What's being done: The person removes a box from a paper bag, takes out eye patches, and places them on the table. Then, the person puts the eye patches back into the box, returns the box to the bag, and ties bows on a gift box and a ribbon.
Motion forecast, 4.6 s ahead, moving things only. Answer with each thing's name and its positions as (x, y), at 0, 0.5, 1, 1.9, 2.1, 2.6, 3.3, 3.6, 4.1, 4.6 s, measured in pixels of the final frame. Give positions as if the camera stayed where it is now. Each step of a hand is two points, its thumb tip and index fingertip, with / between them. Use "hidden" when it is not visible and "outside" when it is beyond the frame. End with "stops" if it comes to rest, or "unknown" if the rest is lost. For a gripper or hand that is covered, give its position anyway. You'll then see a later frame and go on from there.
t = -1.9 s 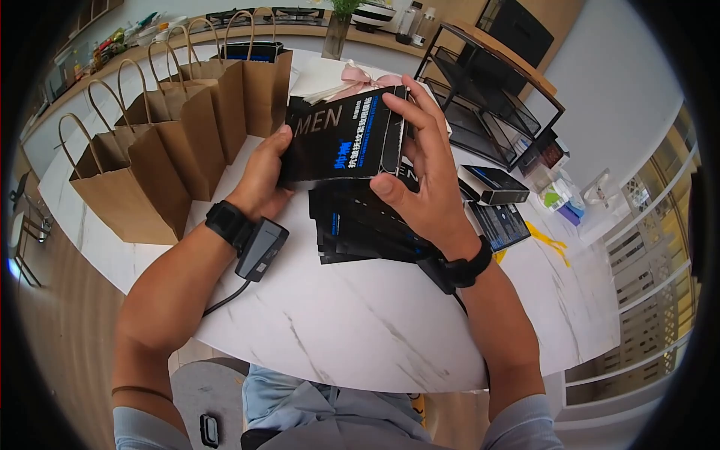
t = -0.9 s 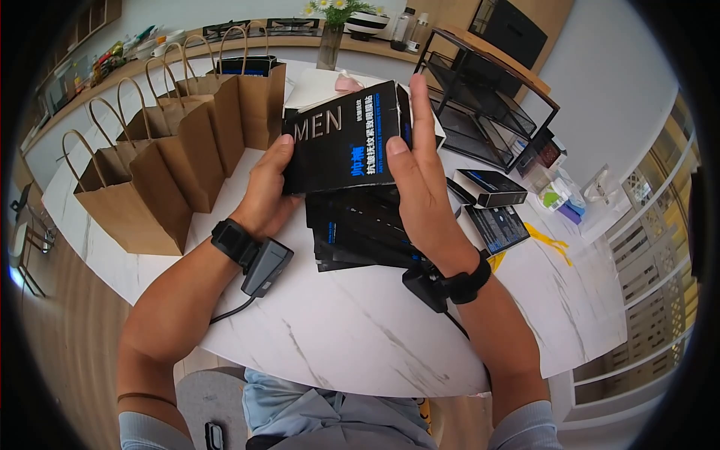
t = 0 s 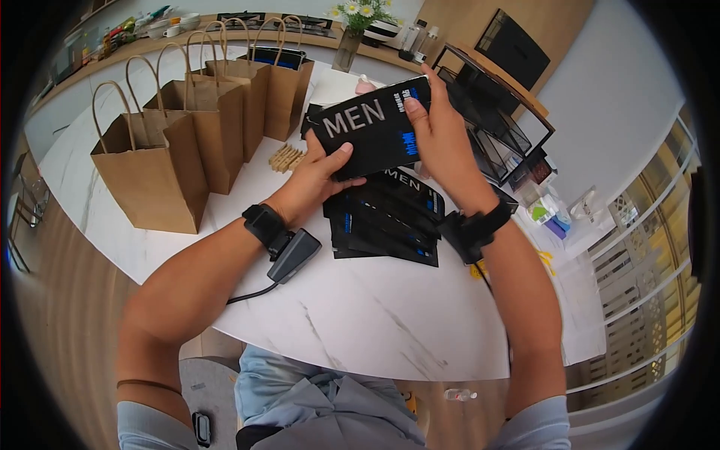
black MEN eye patch box: (369, 128) outside (241, 40) (238, 68) stops
black MEN eye patch box: (504, 199) (504, 199) hidden hidden hidden hidden (492, 195) (490, 195) (485, 193) (443, 243)
left hand: (348, 139)/(339, 120) (316, 143)/(309, 124) (315, 148)/(310, 131) (315, 149)/(308, 133) (314, 148)/(309, 134) (316, 149)/(311, 136) (332, 145)/(347, 144) (333, 142)/(349, 144) (335, 140)/(352, 143) (372, 147)/(382, 146)
right hand: (409, 100)/(427, 72) outside (237, 21)/outside (302, 42)/(297, 36) (283, 53)/(279, 45) (287, 51)/(281, 45) (483, 189)/(485, 171) (468, 194)/(475, 178) (496, 191)/(486, 179) (483, 182)/(461, 153)

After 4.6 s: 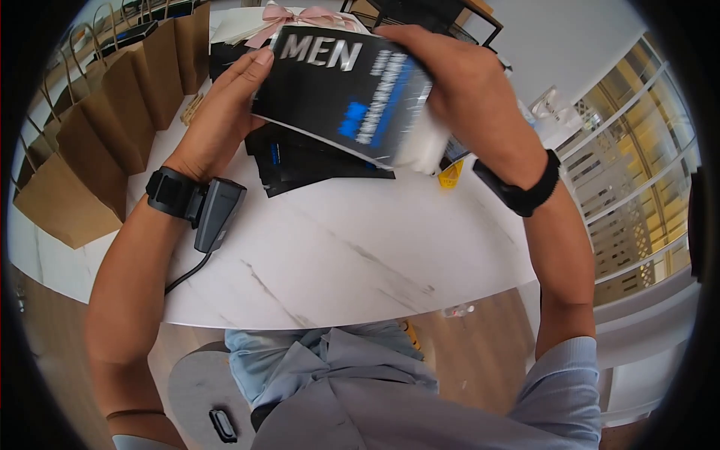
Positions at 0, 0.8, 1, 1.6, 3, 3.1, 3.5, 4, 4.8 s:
black MEN eye patch box: (340, 93) (286, 74) (274, 68) (261, 74) (269, 76) (272, 77) (271, 74) (275, 83) (271, 76)
black MEN eye patch sachet: (338, 104) (338, 104) (340, 107) (347, 113) (345, 87) (344, 82) (334, 81) (339, 81) (346, 81)
left hand: (271, 54)/(292, 56) (231, 52)/(246, 52) (219, 55)/(232, 53) (212, 63)/(222, 60) (222, 55)/(225, 48) (224, 55)/(229, 48) (217, 53)/(228, 48) (226, 52)/(231, 47) (216, 57)/(227, 51)
right hand: (424, 65)/(385, 31) (382, 33)/(362, 32) (353, 118)/(355, 87) (357, 120)/(365, 85) (386, 77)/(375, 74) (380, 59)/(368, 58) (347, 73)/(350, 84) (354, 90)/(353, 103) (359, 71)/(352, 75)

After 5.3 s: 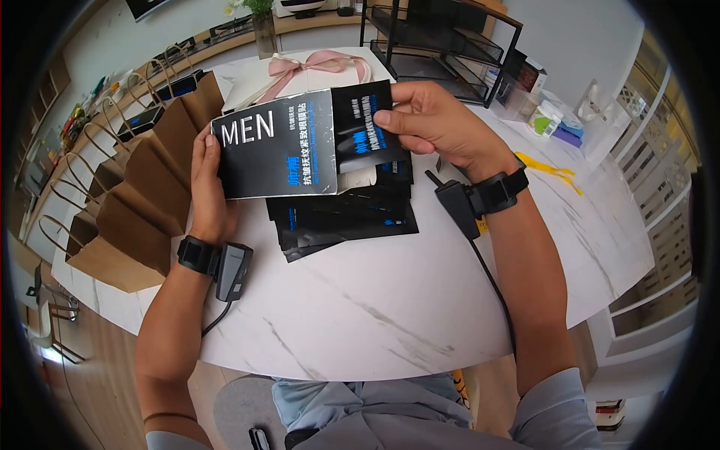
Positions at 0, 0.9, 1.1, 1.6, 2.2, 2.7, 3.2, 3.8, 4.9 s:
black MEN eye patch box: (276, 145) (293, 147) (289, 150) (287, 153) (273, 142) (269, 143) (264, 139) (267, 142) (282, 153)
black MEN eye patch sachet: (387, 177) (387, 177) (387, 177) (387, 177) (387, 177) (369, 156) (387, 60) (333, 138) (265, 167)
left hand: (209, 134)/(226, 122) (219, 136)/(244, 127) (215, 138)/(244, 133) (215, 137)/(246, 135) (204, 136)/(234, 132) (207, 138)/(237, 132) (201, 139)/(231, 134) (200, 141)/(224, 134) (208, 136)/(238, 132)
right hand: (373, 118)/(361, 116) (351, 145)/(332, 125) (344, 149)/(330, 117) (343, 146)/(339, 129) (379, 170)/(383, 134) (382, 173)/(389, 130) (421, 72)/(430, 56) (403, 125)/(394, 100) (394, 124)/(378, 108)

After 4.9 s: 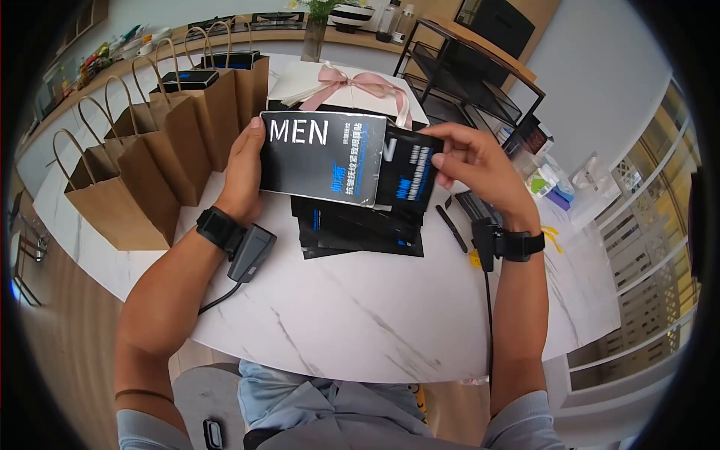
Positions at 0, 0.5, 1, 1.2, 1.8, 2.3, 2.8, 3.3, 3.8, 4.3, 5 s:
black MEN eye patch box: (322, 156) (321, 154) (318, 147) (313, 143) (317, 142) (316, 139) (315, 141) (316, 150) (315, 146) (320, 152) (316, 147)
black MEN eye patch sachet: (378, 200) (378, 200) (378, 200) (378, 200) (370, 203) (412, 171) (435, 151) (424, 187) (400, 163) (382, 165) hidden
right hand: (435, 160)/(424, 143) (380, 156)/(373, 139) (423, 134)/(423, 115) (389, 192)/(397, 168) (386, 203)/(398, 163) (407, 179)/(412, 168) (462, 145)/(464, 140) (443, 173)/(443, 167) (415, 131)/(423, 134) (387, 159)/(385, 156) (395, 154)/(404, 163)

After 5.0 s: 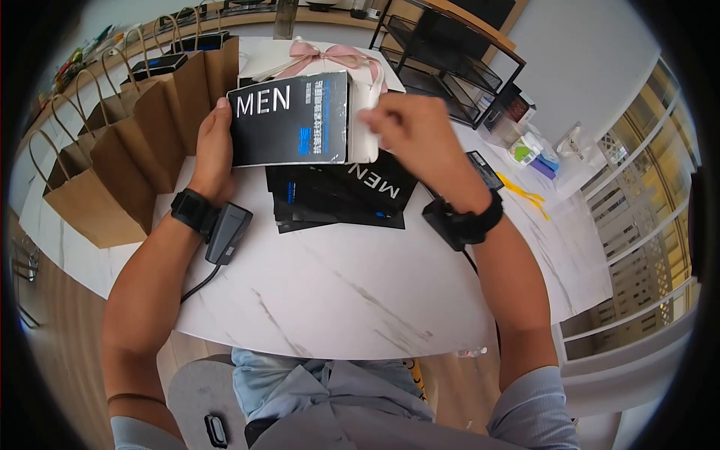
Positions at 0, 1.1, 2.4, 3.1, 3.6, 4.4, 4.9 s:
black MEN eye patch box: (289, 120) (280, 115) (286, 124) (290, 124) (293, 130) (297, 134) (303, 137)
black MEN eye patch sachet: (366, 178) (381, 164) (381, 131) (350, 132) (347, 140) (354, 148) (364, 134)
left hand: (226, 99)/(249, 104) (222, 99)/(245, 103) (225, 98)/(249, 103) (226, 98)/(250, 103) (231, 99)/(256, 107) (235, 99)/(259, 106) (247, 101)/(267, 105)
right hand: (369, 118)/(380, 128) (393, 151)/(403, 144) (384, 97)/(395, 99) (356, 117)/(366, 106) (348, 123)/(348, 81) (347, 135)/(350, 103) (356, 139)/(356, 99)

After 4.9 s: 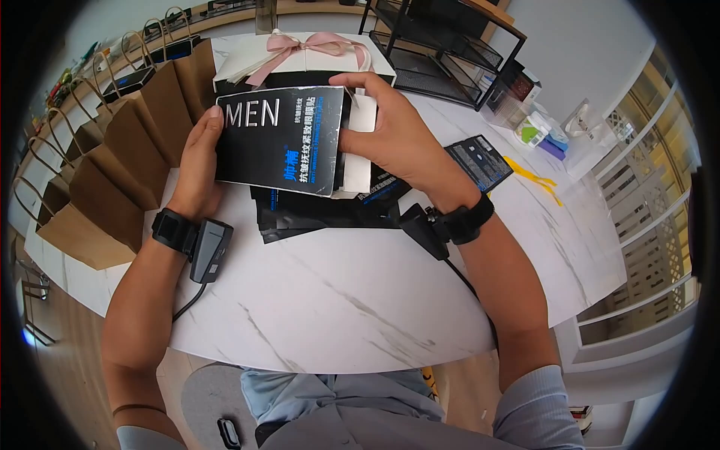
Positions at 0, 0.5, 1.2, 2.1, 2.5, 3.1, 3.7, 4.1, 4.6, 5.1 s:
black MEN eye patch box: (280, 138) (275, 123) (268, 117) (269, 115) (269, 115) (263, 112) (258, 113) (260, 114) (266, 124) (265, 123)
black MEN eye patch sachet: (342, 129) hidden hidden (360, 102) (335, 101) hidden hidden hidden hidden hidden
black MEN eye patch sachet: (375, 189) (375, 189) (375, 189) (375, 189) (375, 189) (375, 189) (351, 171) (423, 98) (385, 142) (347, 118)
left hand: (218, 107)/(242, 107) (214, 109)/(235, 108) (204, 107)/(224, 106) (201, 104)/(220, 103) (197, 103)/(218, 97) (192, 106)/(214, 100) (195, 109)/(216, 103) (194, 109)/(216, 102) (201, 108)/(225, 103) (196, 109)/(218, 105)
right hand: (336, 135)/(334, 90) (348, 107)/(366, 57) (360, 96)/(367, 87) (383, 102)/(375, 100) (330, 120)/(327, 130) (335, 104)/(337, 114) (356, 166)/(375, 137) (461, 95)/(465, 71) (402, 117)/(395, 97) (382, 105)/(384, 105)

